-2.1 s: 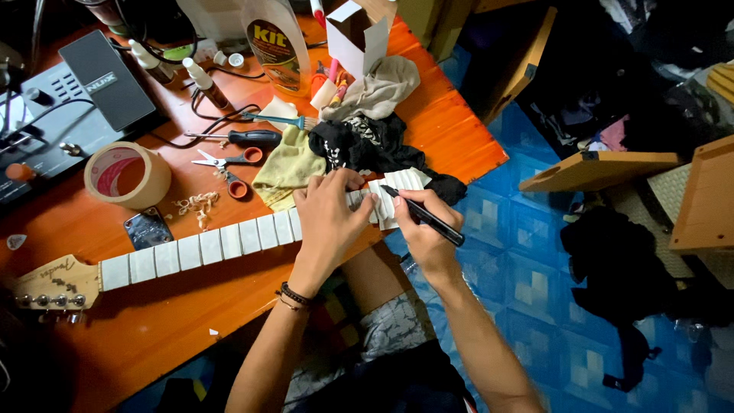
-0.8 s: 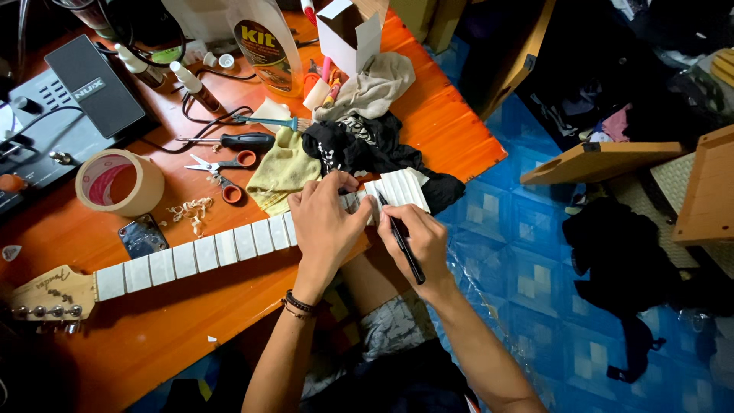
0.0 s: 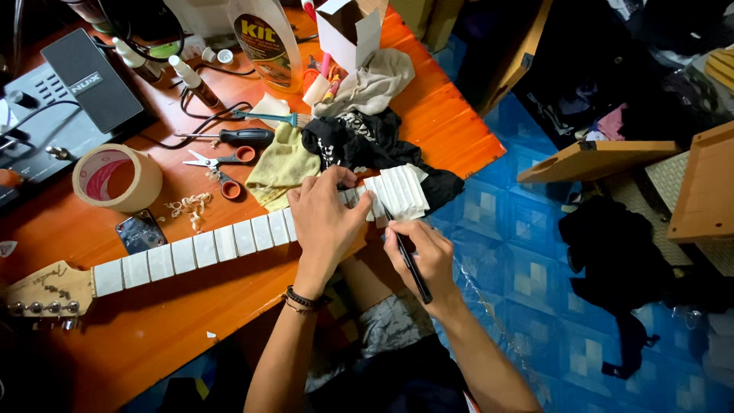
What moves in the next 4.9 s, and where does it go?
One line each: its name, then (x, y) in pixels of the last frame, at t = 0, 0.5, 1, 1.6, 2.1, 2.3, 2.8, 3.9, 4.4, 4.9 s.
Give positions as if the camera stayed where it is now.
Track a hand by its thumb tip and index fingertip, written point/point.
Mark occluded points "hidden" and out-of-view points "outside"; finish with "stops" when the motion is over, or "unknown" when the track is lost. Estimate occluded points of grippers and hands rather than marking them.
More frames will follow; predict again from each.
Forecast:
black craft knife: (408, 259) (410, 271) (409, 276) (413, 251) (395, 238) (392, 238) (391, 237) (388, 244) (390, 253) (396, 264)
right hand: (387, 230)/(387, 231) (388, 242)/(389, 243) (391, 249)/(389, 253) (392, 223)/(392, 223) (376, 209)/(375, 211) (375, 211)/(373, 212) (374, 212)/(371, 213) (376, 213)/(371, 216) (377, 224)/(373, 224) (382, 237)/(378, 237)

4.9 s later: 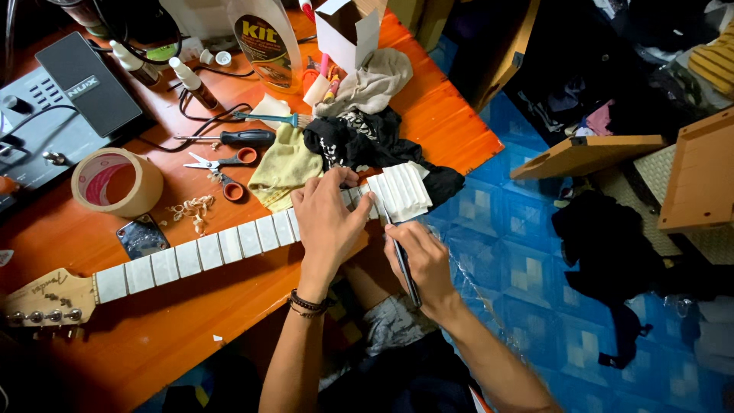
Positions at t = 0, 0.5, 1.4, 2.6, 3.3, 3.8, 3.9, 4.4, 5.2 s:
black craft knife: (401, 260) (406, 269) (438, 279) (417, 240) (416, 234) (413, 233) (413, 234) (417, 221) (403, 184)
left hand: (370, 201)/(354, 185) (371, 199)/(356, 184) (381, 227)/(362, 186) stops
right hand: (386, 234)/(383, 235) (391, 246)/(389, 246) (419, 254)/(422, 251) (391, 221)/(396, 232) (395, 220)/(395, 226) (394, 222)/(393, 226) (396, 221)/(394, 227) (393, 208)/(393, 215) (391, 175)/(381, 182)

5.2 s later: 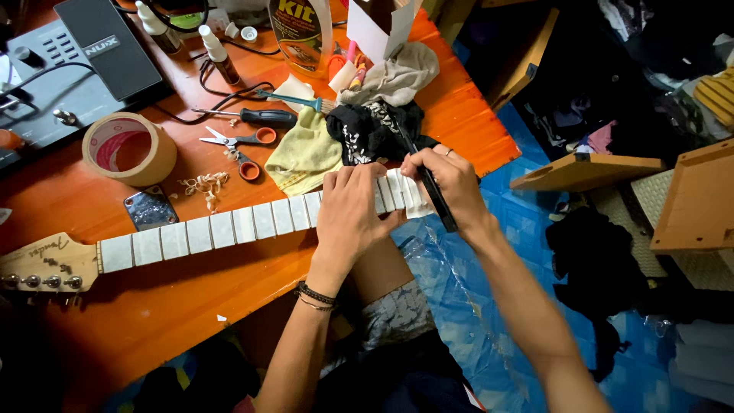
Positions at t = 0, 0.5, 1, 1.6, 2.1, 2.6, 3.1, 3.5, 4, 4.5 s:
black craft knife: (428, 179) (428, 154) (421, 137) (412, 125) (474, 134) (530, 196) (552, 233) (554, 243) (525, 279) (438, 336)
thin strip of masking tape: (405, 171) (401, 158) (396, 148) (394, 143) (430, 132) (479, 182) (508, 214) (506, 222) (476, 259) hidden
left hand: (400, 217)/(383, 175) (399, 218)/(382, 178) (398, 218)/(384, 179) (396, 216)/(389, 179) (396, 218)/(389, 174) (397, 216)/(401, 159) (398, 220)/(394, 176) (398, 221)/(396, 169) (424, 262)/(425, 229) (400, 329)/(409, 313)
right hand: (415, 169)/(406, 175) (408, 139)/(409, 147) (403, 125)/(404, 130) (397, 118)/(395, 120) (440, 115)/(449, 123) (494, 169)/(509, 177) (520, 204)/(534, 217) (521, 214)/(536, 227) (494, 250)/(507, 261) (403, 325)/(421, 328)

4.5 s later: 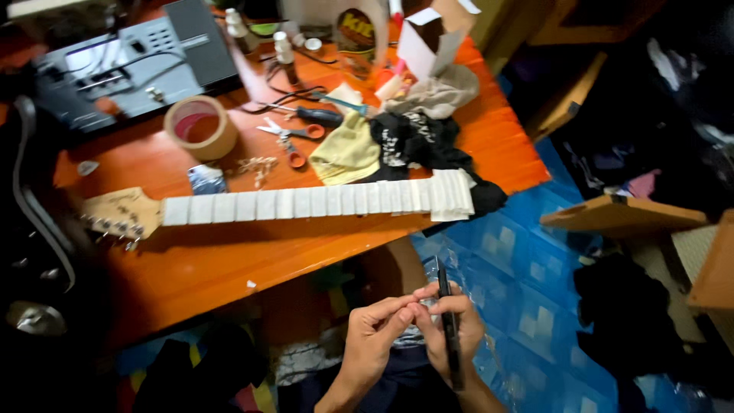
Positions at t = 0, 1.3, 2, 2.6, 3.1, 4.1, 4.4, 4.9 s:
black craft knife: (447, 321) (516, 282) (503, 215) (495, 211) (476, 211) (452, 220) (449, 224) (450, 228)
left hand: (412, 311)/(422, 300) (210, 150)/(218, 116) (309, 180)/(322, 158) (429, 206)/(435, 183) (427, 205)/(417, 171) (422, 211)/(418, 172) stops
right hand: (415, 307)/(432, 311) (500, 264)/(482, 243) (466, 195)/(468, 188) (468, 192)/(476, 182) (448, 187)/(454, 182) (439, 195)/(439, 192) (438, 201)/(436, 198) (436, 205)/(436, 204)

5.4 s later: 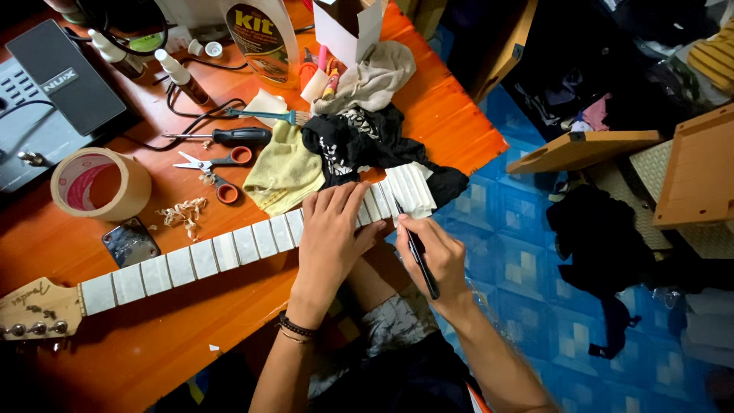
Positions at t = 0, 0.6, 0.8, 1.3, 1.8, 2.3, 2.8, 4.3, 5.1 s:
black craft knife: (416, 252) (424, 268) (426, 273) (432, 283) (446, 280) (445, 270) (435, 231) (400, 116) (386, 117)
right hand: (399, 225)/(396, 224) (405, 242)/(401, 240) (408, 248)/(405, 245) (411, 258)/(411, 255) (428, 255)/(426, 249) (428, 245)/(426, 240) (416, 212)/(413, 205) (390, 155)/(390, 146) (386, 155)/(383, 148)

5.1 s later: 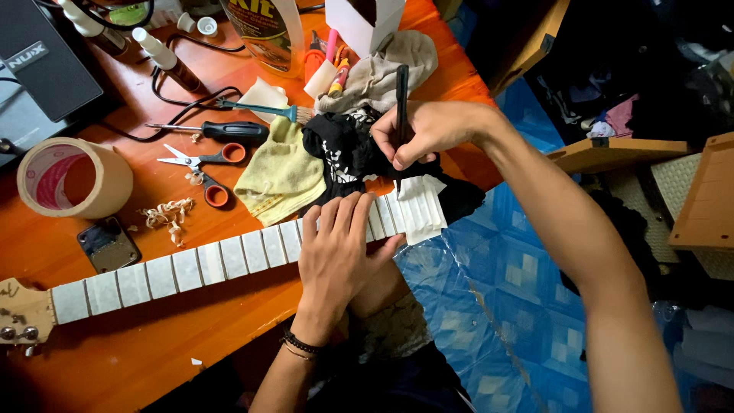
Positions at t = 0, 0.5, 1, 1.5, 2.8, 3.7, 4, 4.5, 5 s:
black craft knife: (400, 126) (393, 121) (394, 114) (389, 118) (388, 115) (532, 229) (517, 246) (503, 237) (486, 208)
left hand: (397, 235)/(370, 195) (397, 233)/(370, 195) (399, 232)/(371, 196) (398, 232)/(371, 196) (398, 235)/(371, 197) (387, 196)/(387, 195) (384, 192)/(394, 194) (390, 194)/(394, 184) (388, 190)/(396, 182)
right hand: (396, 169)/(393, 161) (391, 163)/(389, 154) (391, 151)/(389, 146) (386, 157)/(388, 151) (385, 153)/(387, 149) (502, 223)/(490, 213) (487, 241)/(476, 230) (472, 235)/(464, 222) (456, 201)/(449, 196)

